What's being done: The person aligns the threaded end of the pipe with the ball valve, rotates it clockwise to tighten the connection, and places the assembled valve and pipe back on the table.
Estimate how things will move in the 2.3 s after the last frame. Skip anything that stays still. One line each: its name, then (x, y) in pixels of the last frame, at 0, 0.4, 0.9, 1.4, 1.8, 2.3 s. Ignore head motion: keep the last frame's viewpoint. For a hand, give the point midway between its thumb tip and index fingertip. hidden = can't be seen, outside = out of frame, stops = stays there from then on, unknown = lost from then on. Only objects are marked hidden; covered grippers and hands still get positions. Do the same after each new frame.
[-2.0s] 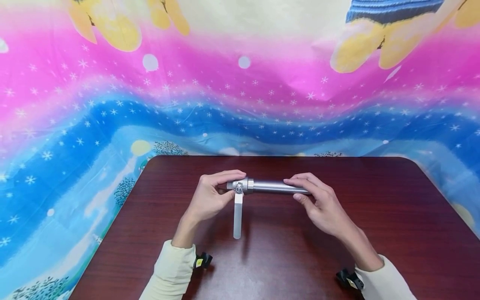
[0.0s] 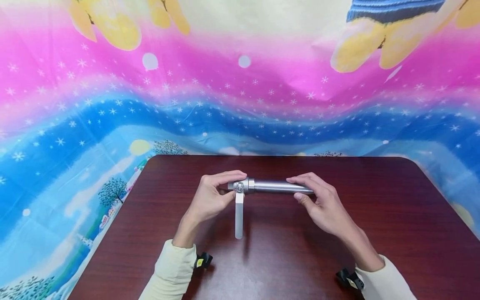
metal ball valve with lever handle: (240, 187) (240, 187) (238, 192) (240, 199) stops
silver threaded steel pipe: (283, 187) (282, 188) (279, 194) (278, 198) (278, 200) (277, 202)
left hand: (244, 186) (242, 185) (242, 189) (242, 195) (242, 197) (242, 200)
right hand: (293, 188) (292, 191) (292, 196) (290, 201) (288, 203) (287, 204)

